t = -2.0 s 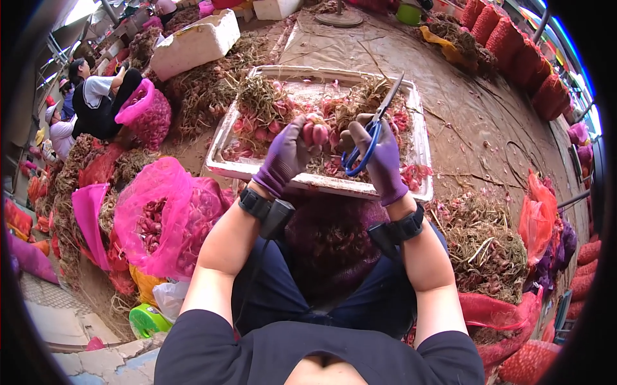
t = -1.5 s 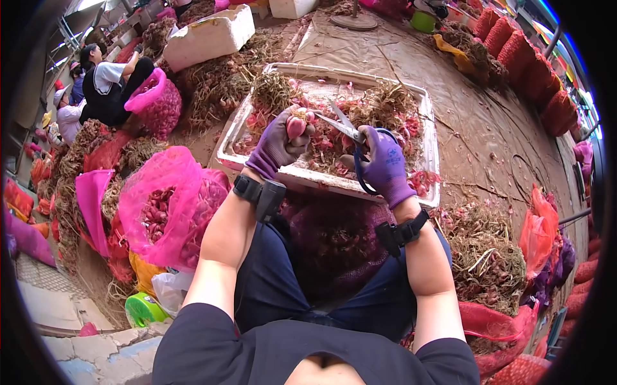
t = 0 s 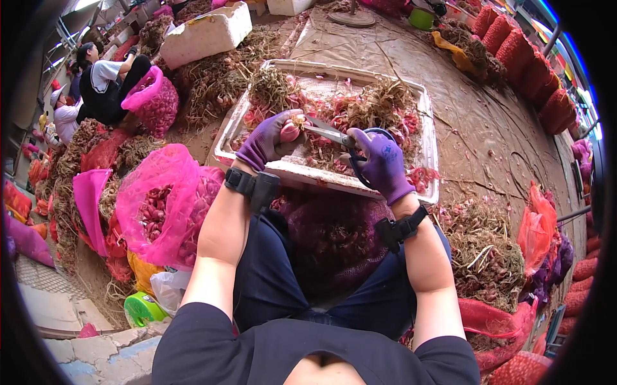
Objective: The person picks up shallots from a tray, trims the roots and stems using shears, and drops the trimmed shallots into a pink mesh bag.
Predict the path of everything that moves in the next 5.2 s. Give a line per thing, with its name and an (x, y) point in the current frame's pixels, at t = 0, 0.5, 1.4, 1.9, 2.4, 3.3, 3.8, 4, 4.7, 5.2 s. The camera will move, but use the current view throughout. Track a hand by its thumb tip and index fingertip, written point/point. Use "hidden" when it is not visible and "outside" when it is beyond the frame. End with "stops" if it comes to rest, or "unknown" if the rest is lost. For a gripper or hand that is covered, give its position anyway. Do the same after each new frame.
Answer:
blue-handled shears: (347, 141) (338, 154) (344, 153) (353, 144) (349, 146) (393, 124) (403, 122) (397, 124) (393, 132) (392, 137)
small cluster of pink shallots: (292, 128) (295, 128) (302, 121) (302, 122) (308, 119) (295, 123) (151, 168) hidden hidden hidden
left hand: (295, 113)/(304, 120) (291, 105)/(301, 117) (294, 102)/(304, 109) (298, 106)/(309, 111) (300, 107)/(308, 102) (284, 105)/(292, 109) (146, 153)/(152, 160) (129, 163)/(134, 159) (393, 332)/(428, 306) (421, 327)/(442, 310)
right hand: (344, 155)/(354, 133) (326, 163)/(338, 155) (333, 164)/(350, 156) (336, 161)/(352, 147) (335, 159)/(356, 150) (374, 121)/(384, 120) (392, 120)/(386, 120) (388, 123)/(384, 122) (379, 129)/(384, 129) (381, 131)/(388, 125)

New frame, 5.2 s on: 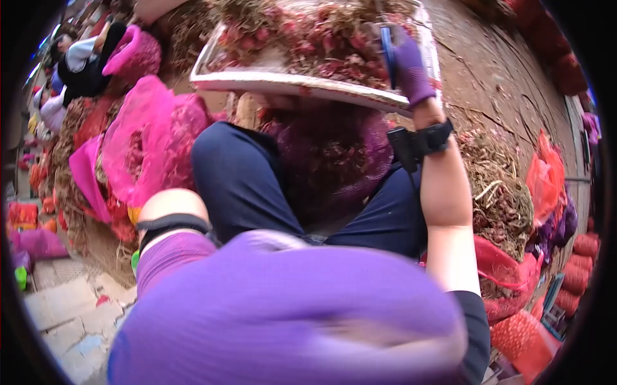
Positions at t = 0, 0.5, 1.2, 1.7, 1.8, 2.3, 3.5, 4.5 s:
blue-handled shears: (388, 43) (410, 44) (388, 36) (384, 35) (384, 35) (385, 36) (379, 36) (388, 45)
pink mesh bag of trimmed shallots: (154, 142) (154, 142) (163, 143) (167, 142) (169, 142) (167, 142) (166, 139) (154, 152)
left hand: (425, 255)/(454, 233) (386, 224)/(410, 194) (230, 124)/(231, 111) (163, 134)/(161, 127) (178, 130)/(177, 120) (178, 130)/(179, 114) (161, 118)/(160, 111) (155, 110)/(163, 103)
right hand: (373, 35)/(382, 31) (393, 37)/(396, 27) (370, 31)/(374, 37) (366, 32)/(370, 37) (369, 31)/(372, 37) (367, 30)/(371, 38) (367, 37)/(370, 46) (363, 46)/(368, 29)

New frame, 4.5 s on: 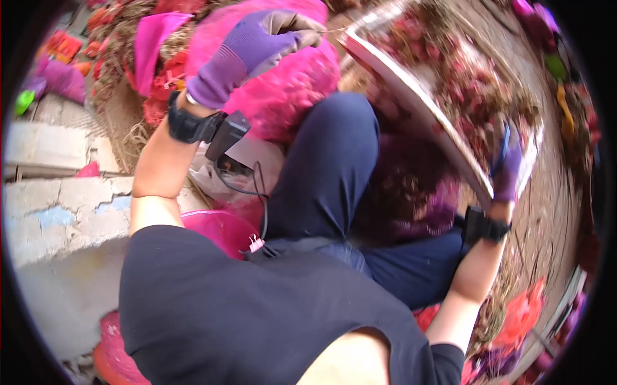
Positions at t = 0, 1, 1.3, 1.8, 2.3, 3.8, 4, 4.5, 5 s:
blue-handled shears: (505, 140) (502, 130) (499, 130) (501, 132) (498, 134) (496, 134) (496, 133) (493, 132) (490, 132)
pink mesh bag of trimmed shallots: (270, 77) (263, 80) (261, 74) (256, 72) stops
left hand: (306, 40)/(313, 38) (286, 111)/(291, 109) (271, 72)/(275, 68) (262, 63)/(262, 63) (245, 51)/(244, 46) (260, 83)/(260, 77) (246, 82)/(241, 80) (250, 82)/(260, 72) (251, 74)/(248, 76)
right hand: (489, 125)/(500, 115) (494, 121)/(492, 117) (491, 126)/(489, 116) (491, 122)/(490, 120) (490, 122)/(488, 119) (487, 123)/(486, 120) stops

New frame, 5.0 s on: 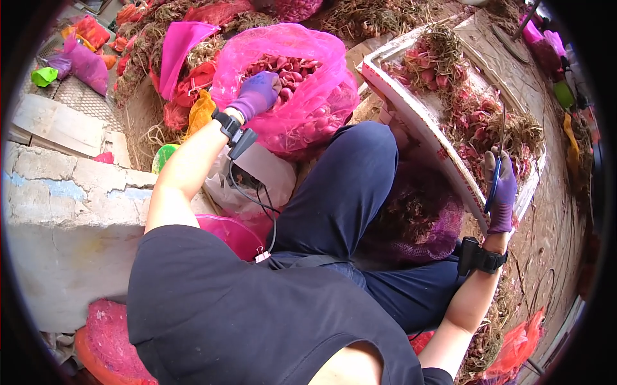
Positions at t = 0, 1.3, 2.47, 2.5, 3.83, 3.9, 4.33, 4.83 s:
blue-handled shears: (498, 161) (499, 162) (494, 153) (493, 152) (475, 126) (475, 124) (482, 98) (464, 73)
bundle of shallots with dry stems: (434, 58) (434, 58) (438, 50) (438, 49) (459, 66) (460, 68) stops
left hand: (279, 88)/(276, 90) (405, 152)/(427, 124) (452, 64)/(434, 63) (453, 62)/(436, 64) (444, 64)/(449, 71) (450, 71)/(445, 73) (458, 89)/(451, 89) (460, 104)/(455, 100)
right hand: (489, 153)/(492, 150) (490, 152)/(494, 151) (483, 142)/(491, 142) (484, 142)/(491, 143) (470, 113)/(460, 128) (469, 114)/(460, 128) (467, 98)/(478, 89) (451, 75)/(461, 65)

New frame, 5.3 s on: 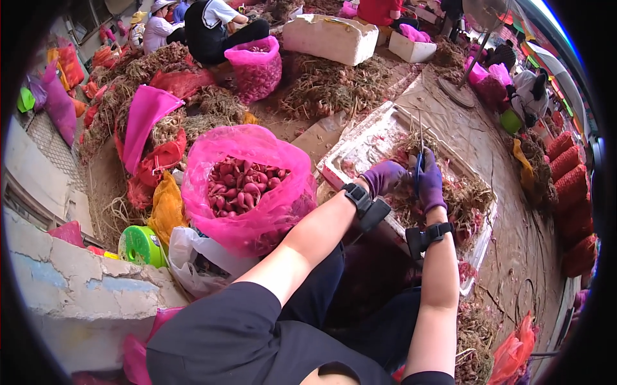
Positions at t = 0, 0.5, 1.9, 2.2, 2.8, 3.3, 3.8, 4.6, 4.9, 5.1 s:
blue-handled shears: (420, 154) (434, 175) (456, 226) (476, 222) (477, 226) (486, 223) (460, 221) stops
left hand: (402, 191)/(409, 186) (388, 158)/(391, 162) (451, 205)/(449, 196) (461, 219)/(460, 206) (451, 231)/(464, 216) (455, 200)/(454, 199) (444, 216)/(443, 212) (447, 200)/(449, 202) (444, 208)/(444, 207) (439, 199)/(441, 200)
right hand: (409, 156)/(417, 150) (431, 172)/(424, 173) (444, 212)/(448, 204) (461, 223)/(464, 215) (461, 228)/(455, 222) (470, 220)/(474, 211) (448, 220)/(453, 213) (450, 219)/(444, 212) (450, 218)/(442, 214) (446, 215)/(443, 210)

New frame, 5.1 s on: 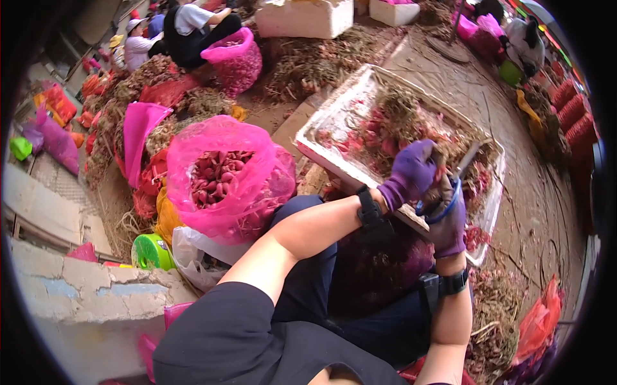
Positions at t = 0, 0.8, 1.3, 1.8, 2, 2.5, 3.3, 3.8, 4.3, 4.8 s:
blue-handled shears: (455, 178) (458, 174) (454, 174) (457, 180) (451, 168) (455, 171) (422, 175) (425, 179) (449, 172) (448, 172)
small cluster of red shallots: (439, 168) (435, 167) (441, 170) (442, 174) (430, 165) (435, 167) (398, 128) (409, 140) (430, 163) (431, 167)
left hand: (430, 154)/(432, 155) (426, 144)/(425, 142) (434, 160)/(429, 159) (435, 162)/(435, 166) (427, 152)/(432, 159) (441, 157)/(449, 163) (393, 116)/(394, 125) (397, 123)/(406, 133) (428, 152)/(432, 156) (426, 165)/(428, 167)
right hand: (441, 173)/(437, 166) (438, 177)/(451, 162) (437, 176)/(447, 162) (446, 172)/(439, 173) (438, 169)/(434, 168) (436, 173)/(439, 161) (396, 189)/(428, 168) (414, 177)/(426, 188) (433, 170)/(440, 165) (427, 175)/(442, 165)

